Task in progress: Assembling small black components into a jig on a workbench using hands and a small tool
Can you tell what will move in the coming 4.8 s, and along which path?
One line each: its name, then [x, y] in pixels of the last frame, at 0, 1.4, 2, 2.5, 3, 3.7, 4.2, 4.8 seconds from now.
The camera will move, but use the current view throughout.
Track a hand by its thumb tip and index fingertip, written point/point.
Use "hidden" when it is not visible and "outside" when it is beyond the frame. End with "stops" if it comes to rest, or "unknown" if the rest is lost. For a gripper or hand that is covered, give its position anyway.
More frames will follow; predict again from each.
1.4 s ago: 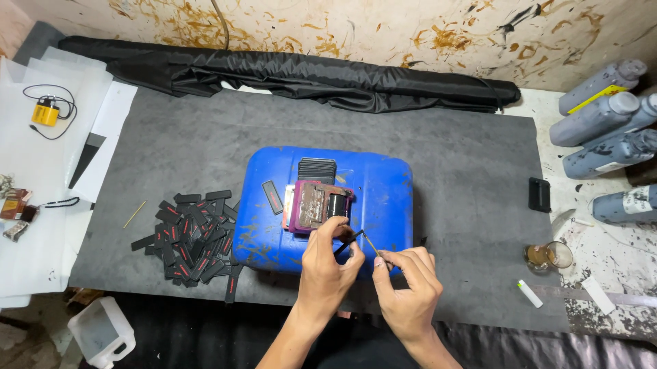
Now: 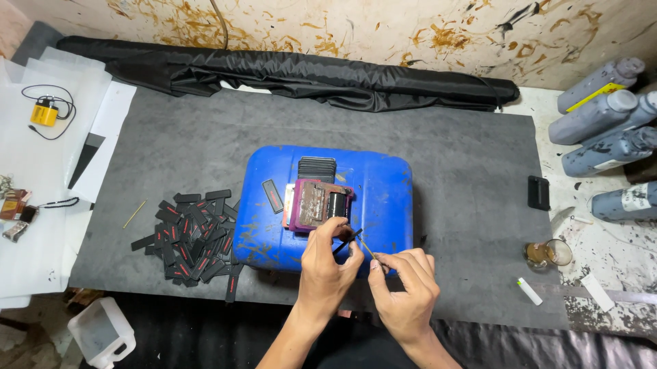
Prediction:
black rectangular label with red lettering: [347, 242] [314, 246] [315, 242] [322, 236] [341, 238] [361, 255] [337, 262] [326, 259]
thin applicator stick: [373, 255] [371, 194] [361, 199] [363, 203] stops
left hand: [348, 240]/[343, 221] [319, 246]/[300, 226] [318, 243]/[300, 224] [324, 238]/[307, 218] [339, 236]/[319, 213] [352, 271]/[339, 226] [328, 254]/[309, 228] [313, 257]/[286, 234]
right hand: [376, 259]/[376, 262] [381, 201]/[379, 198] [370, 203]/[367, 204] [368, 209]/[370, 200] [348, 260]/[349, 241] [361, 256]/[366, 255] [394, 259]/[385, 225] [365, 210]/[370, 198]

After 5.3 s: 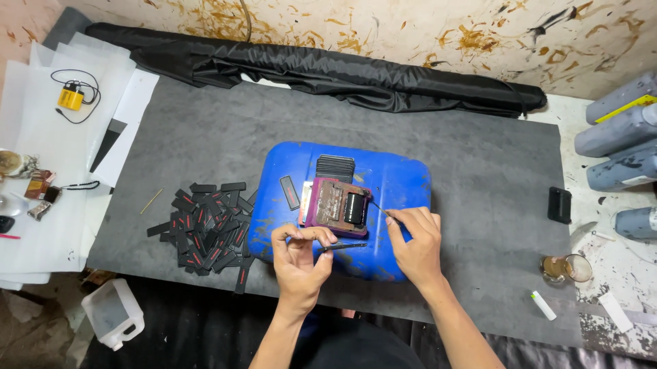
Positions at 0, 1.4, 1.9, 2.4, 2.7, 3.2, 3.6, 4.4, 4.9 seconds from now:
black rectangular label with red lettering: [343, 246] [353, 233] [355, 233] [354, 234] [354, 235] [354, 235] [353, 236] [353, 237] [339, 237]
thin applicator stick: [381, 209] [369, 248] [371, 246] [370, 246] [368, 255] [367, 257] [375, 246] [372, 256] [386, 230]
left hand: [329, 251]/[302, 239] [347, 242]/[332, 250] [349, 241]/[333, 248] [350, 242]/[333, 250] [349, 242]/[332, 250] [347, 243]/[331, 252] [346, 244]/[328, 254] [347, 246]/[329, 256] [335, 244]/[311, 246]
right hand: [390, 219]/[387, 217] [371, 258]/[371, 247] [370, 254]/[373, 246] [370, 255]/[372, 247] [369, 261]/[369, 255] [368, 264]/[369, 257] [377, 253]/[376, 247] [371, 262]/[372, 256] [391, 237]/[387, 232]

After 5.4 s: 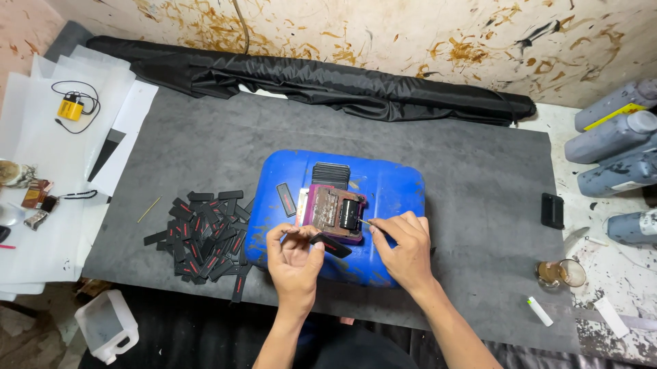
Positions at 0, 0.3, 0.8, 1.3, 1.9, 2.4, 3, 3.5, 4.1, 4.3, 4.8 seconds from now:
black rectangular label with red lettering: [332, 245] [340, 262] [345, 269] [344, 268] [344, 272] [341, 274] [342, 275] [344, 266] [347, 249] stops
thin applicator stick: [368, 222] [372, 238] [359, 247] [358, 246] [357, 248] [357, 249] [354, 258] [380, 241] [358, 265] stops
left hand: [320, 245]/[296, 231] [330, 248]/[315, 224] [340, 252]/[333, 227] [338, 251]/[330, 225] [337, 255]/[331, 228] [335, 258]/[328, 230] [336, 259]/[329, 231] [336, 257]/[319, 232] [342, 255]/[318, 255] [343, 255]/[322, 260] [343, 255]/[322, 260]
right hand: [372, 226]/[370, 226] [376, 244]/[371, 238] [363, 253]/[360, 247] [361, 252]/[359, 246] [364, 251]/[358, 249] [365, 255]/[361, 252] [362, 262]/[358, 257] [386, 250]/[381, 246] [361, 275]/[362, 269] [359, 274]/[362, 268] [362, 270]/[364, 265]

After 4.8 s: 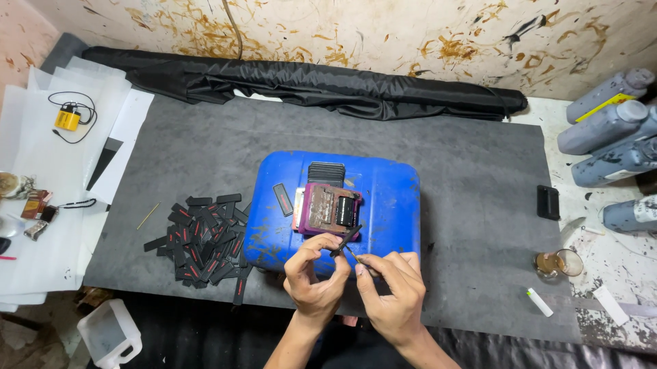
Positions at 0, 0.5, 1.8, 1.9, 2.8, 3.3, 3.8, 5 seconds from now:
black rectangular label with red lettering: [346, 241] [346, 239] [349, 236] [349, 236] [341, 244] [334, 241] [331, 243] [333, 247]
thin applicator stick: [357, 257] [363, 255] [357, 254] [357, 257] [361, 255] [373, 225] [368, 238] [358, 247]
left hand: [339, 251]/[318, 256] [340, 250]/[319, 257] [341, 247]/[323, 255] [340, 247]/[323, 254] [341, 245]/[330, 248] [336, 241]/[321, 227] [333, 239]/[324, 230] [334, 240]/[328, 234]
right hand: [359, 264]/[360, 260] [363, 260]/[364, 254] [363, 260]/[361, 257] [362, 262]/[361, 258] [366, 258]/[365, 255] [374, 225]/[372, 226] [371, 243]/[370, 238] [362, 252]/[360, 249]

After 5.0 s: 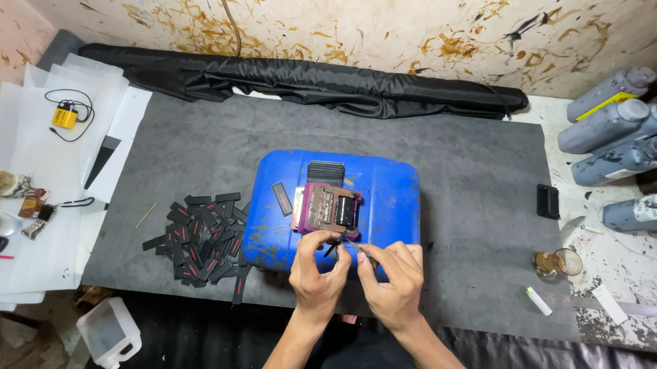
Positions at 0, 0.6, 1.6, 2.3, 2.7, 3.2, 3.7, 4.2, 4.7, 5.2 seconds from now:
black rectangular label with red lettering: [333, 247] [333, 247] [332, 246] [336, 245] [337, 244] [332, 243] [330, 244] [339, 241] [357, 242] [378, 244]
thin applicator stick: [358, 247] [363, 246] [363, 250] [368, 249] [355, 256] [383, 224] [371, 205] stops
left hand: [334, 240]/[328, 235] [334, 242]/[328, 236] [334, 242]/[329, 236] [333, 243]/[327, 238] [334, 244]/[326, 241] [328, 243]/[304, 228] [331, 246]/[311, 227] [323, 237]/[300, 220] [345, 238]/[326, 213] [366, 256]/[351, 225]
right hand: [362, 252]/[360, 250] [367, 250]/[367, 249] [364, 251]/[363, 249] [369, 250]/[369, 249] [361, 259]/[360, 256] [387, 233]/[385, 231] [380, 214]/[379, 213] [370, 212]/[375, 200] [363, 256]/[365, 247] [377, 243]/[378, 246]

